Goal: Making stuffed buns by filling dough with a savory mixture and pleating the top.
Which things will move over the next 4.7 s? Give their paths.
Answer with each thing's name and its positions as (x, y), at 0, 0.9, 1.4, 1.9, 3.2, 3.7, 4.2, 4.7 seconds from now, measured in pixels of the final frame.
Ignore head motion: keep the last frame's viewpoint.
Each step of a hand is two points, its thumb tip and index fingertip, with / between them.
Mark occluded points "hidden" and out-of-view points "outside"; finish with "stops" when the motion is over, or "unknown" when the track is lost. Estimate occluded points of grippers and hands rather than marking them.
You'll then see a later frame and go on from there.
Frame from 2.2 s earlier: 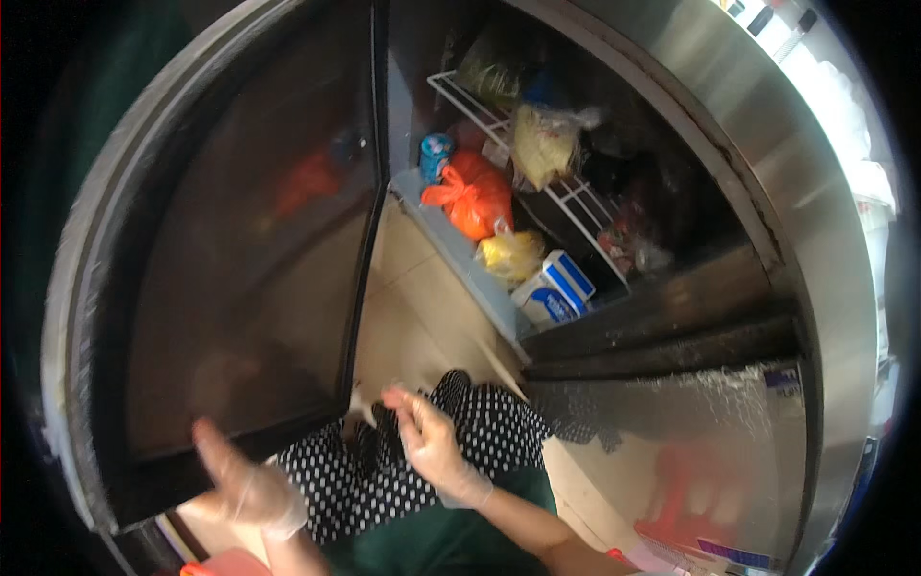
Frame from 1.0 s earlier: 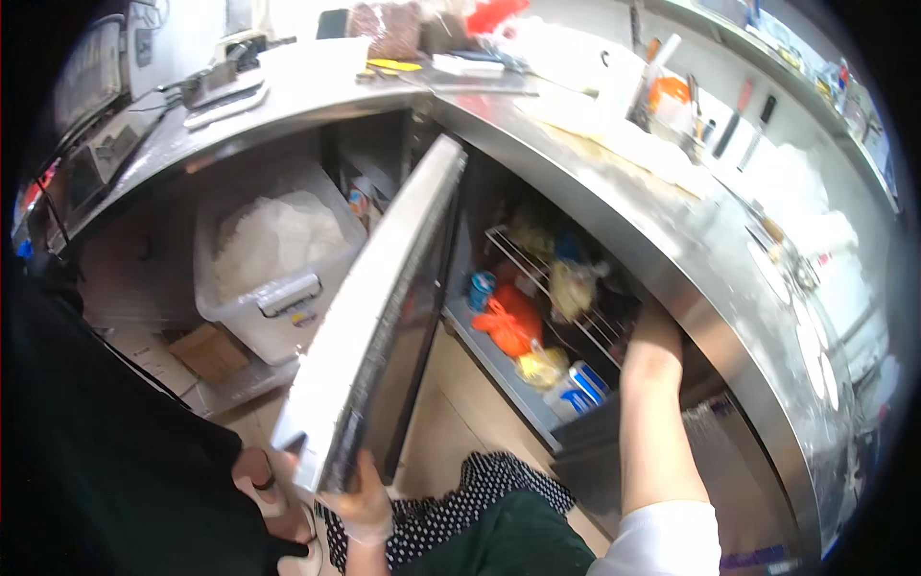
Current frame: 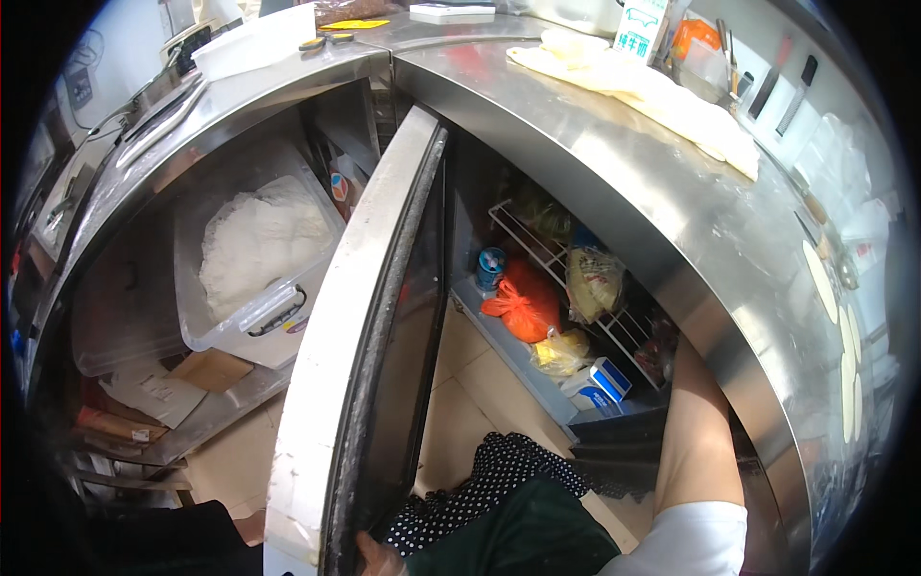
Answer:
stainless steel fridge door: (367, 346) (355, 367) (371, 322) (561, 373) hidden hidden hidden hidden
pink bowl of filling: hidden (530, 291) (533, 574) hidden hidden hidden hidden hidden
clear plastic wrap: hidden (541, 318) outside hidden hidden hidden hidden hidden
left hand: (355, 528)/(334, 527) (336, 486)/(282, 484) (308, 481)/(272, 469) (594, 487)/(574, 432) unknown
right hand: (666, 259)/(666, 251) (610, 360)/(602, 358) outside unknown

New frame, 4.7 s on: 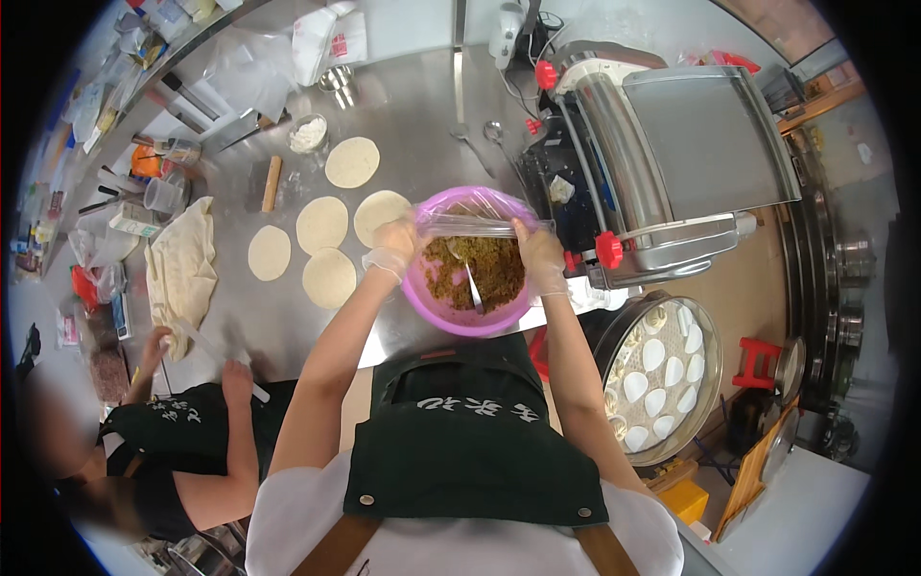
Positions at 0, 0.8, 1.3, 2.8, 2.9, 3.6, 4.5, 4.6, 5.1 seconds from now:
metal spoon: (469, 279) (469, 279) (469, 279) (469, 279) (469, 279) (471, 270) (509, 271) stops
round dough wrapper: (353, 161) (353, 161) (353, 161) (323, 208) (321, 206) (349, 282) (394, 312) stops
left hand: (434, 236)/(412, 215) (447, 202)/(417, 220) (422, 212)/(423, 220) (320, 209)/(335, 198) (317, 209)/(333, 197) (327, 271)/(354, 247) unknown
right hand: (512, 223)/(537, 236) (526, 202)/(544, 217) (531, 195)/(534, 199) (335, 224)/(333, 215) (330, 234)/(327, 224) (487, 288)/(495, 287) (523, 287)/(522, 269) (522, 288)/(521, 271) (515, 295)/(518, 281)

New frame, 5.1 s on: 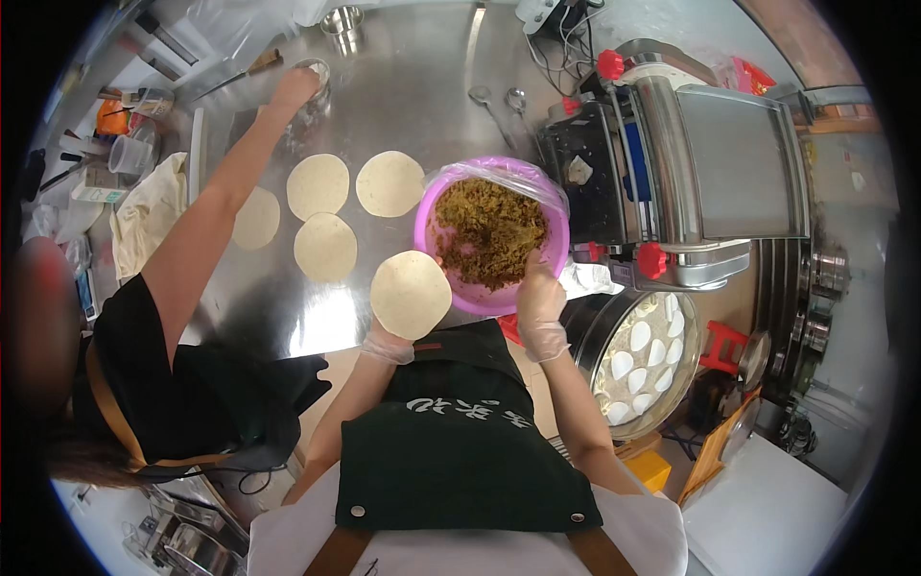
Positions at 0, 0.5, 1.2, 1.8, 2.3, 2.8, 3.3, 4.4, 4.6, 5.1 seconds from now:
metal spoon: (524, 251) (513, 253) (495, 254) (479, 254) (513, 245) (479, 265) (473, 279) (519, 254) (499, 268) (508, 257)
round dough wrapper: (410, 294) (414, 293) (413, 294) hidden hidden (414, 295) (399, 289) (479, 248) (485, 249) (492, 256)
right hand: (528, 275)/(531, 261) (515, 271)/(516, 268) (505, 270)/(501, 265) (495, 268)/(494, 260) (517, 261)/(517, 254) (489, 284)/(489, 279) (488, 281)/(477, 277) (532, 301)/(531, 272) (516, 304)/(512, 280) (522, 308)/(518, 272)

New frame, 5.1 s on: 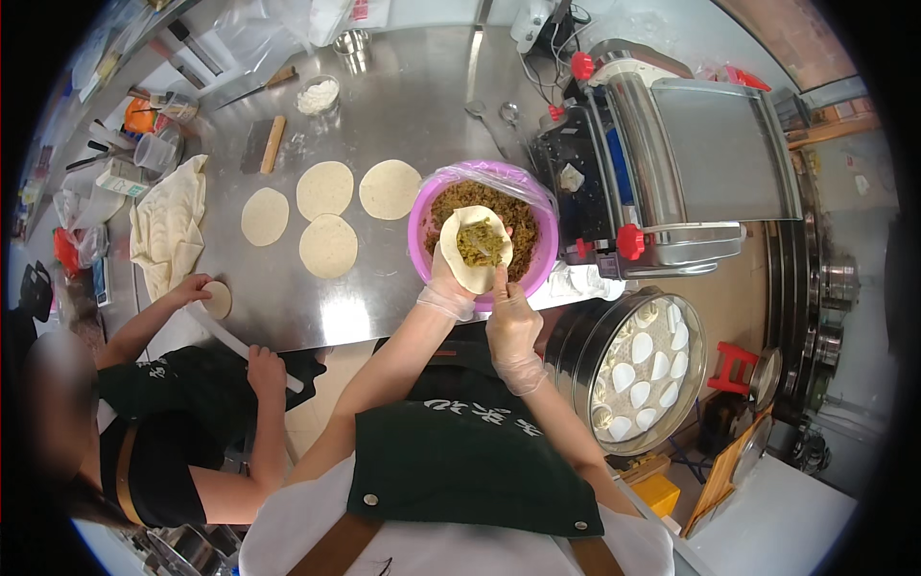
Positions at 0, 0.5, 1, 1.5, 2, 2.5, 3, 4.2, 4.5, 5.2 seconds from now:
metal spoon: (495, 255) (506, 246) (504, 244) (467, 260) (463, 282) (483, 249) (512, 235) (460, 273) (466, 248) (502, 238)
round dough wrapper: (475, 248) (469, 242) (400, 252) (397, 283) (384, 270) (462, 238) (457, 233) (395, 274) (397, 262) (454, 231)
left hand: (473, 220)/(487, 212) (465, 214)/(483, 204) (379, 227)/(408, 216) (380, 257)/(397, 249) (366, 248)/(385, 238) (441, 205)/(474, 201) (450, 209)/(472, 194) (373, 250)/(391, 240) (385, 241)/(400, 229) (443, 203)/(468, 190)
right hand: (508, 304)/(503, 266) (516, 286)/(519, 257) (506, 268)/(502, 247) (473, 274)/(470, 270) (483, 289)/(474, 282) (496, 285)/(490, 256) (515, 277)/(517, 246) (476, 285)/(465, 273) (489, 274)/(480, 256) (509, 275)/(509, 246)

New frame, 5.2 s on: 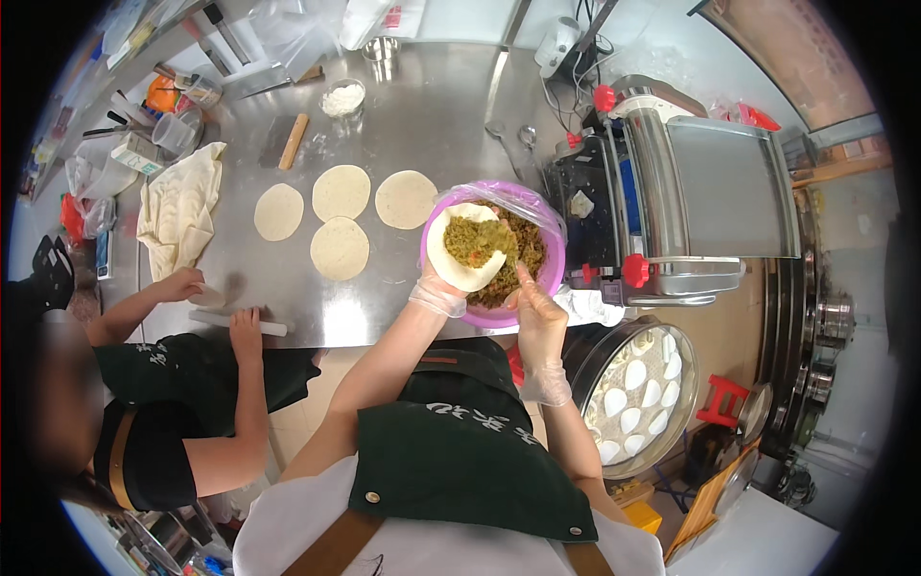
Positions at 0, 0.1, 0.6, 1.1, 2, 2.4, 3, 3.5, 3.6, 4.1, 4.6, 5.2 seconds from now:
metal spoon: (512, 256) (499, 262) (494, 254) (468, 259) (487, 248) (502, 254) (499, 259) (500, 259) (521, 253) (526, 287) hidden hidden
round dough wrapper: (466, 246) (472, 245) (407, 250) (407, 273) (433, 252) (460, 245) (470, 239) (472, 242) (470, 240) (451, 243) (456, 250) (463, 271)
left hand: (459, 218)/(484, 207) (454, 213)/(486, 205) (386, 222)/(412, 211) (391, 247)/(411, 242) (446, 237)/(452, 223) (444, 213)/(472, 207) (457, 204)/(485, 199) (457, 207)/(486, 202) (454, 207)/(484, 200) (436, 210)/(467, 200) (434, 215)/(475, 200) (435, 231)/(481, 212)
right hand: (516, 293)/(518, 265) (513, 297)/(514, 269) (506, 281)/(500, 256) (478, 274)/(473, 256) (494, 286)/(492, 259) (508, 295)/(509, 261) (517, 305)/(508, 270) (509, 296)/(511, 267) (514, 295)/(521, 266) (533, 297)/(531, 287) (500, 301)/(516, 274) (504, 301)/(509, 294)

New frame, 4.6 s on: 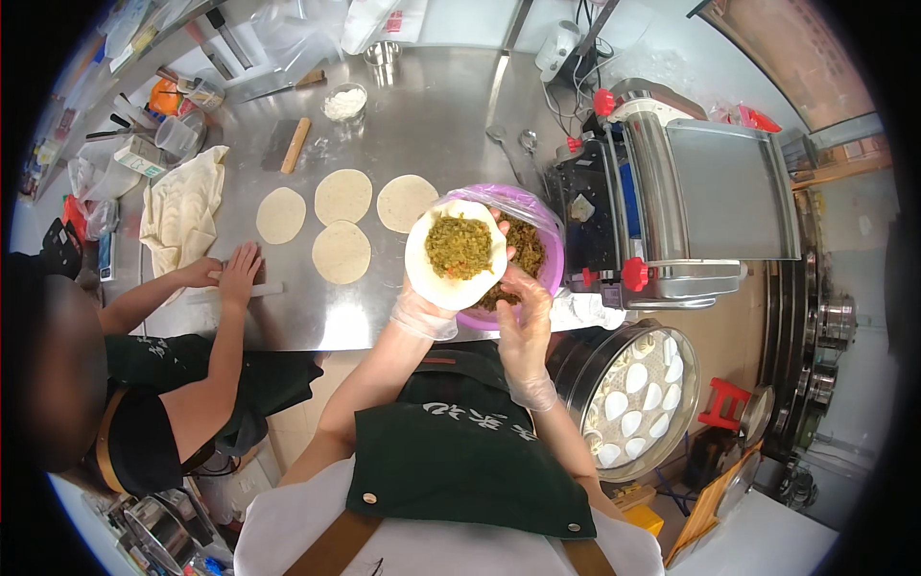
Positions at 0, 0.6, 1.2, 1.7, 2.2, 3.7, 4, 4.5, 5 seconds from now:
round dough wrapper: (456, 253) (463, 274) (459, 291) (461, 294) (479, 289) (491, 299) (486, 295) (477, 292) (473, 272)
left hand: (434, 219)/(476, 204) (435, 234)/(481, 215) (415, 242)/(475, 228) (424, 243)/(486, 231) (427, 231)/(497, 245) (522, 307)/(527, 281) (517, 300)/(520, 273) (505, 292)/(517, 266) (472, 288)/(491, 235)
right hand: (500, 304)/(516, 277) (504, 304)/(509, 297) (504, 317)/(512, 291) (505, 328)/(516, 303) (523, 318)/(529, 295) (524, 323)/(530, 297) (515, 317)/(525, 295) (509, 310)/(514, 288) (506, 297)/(514, 275)

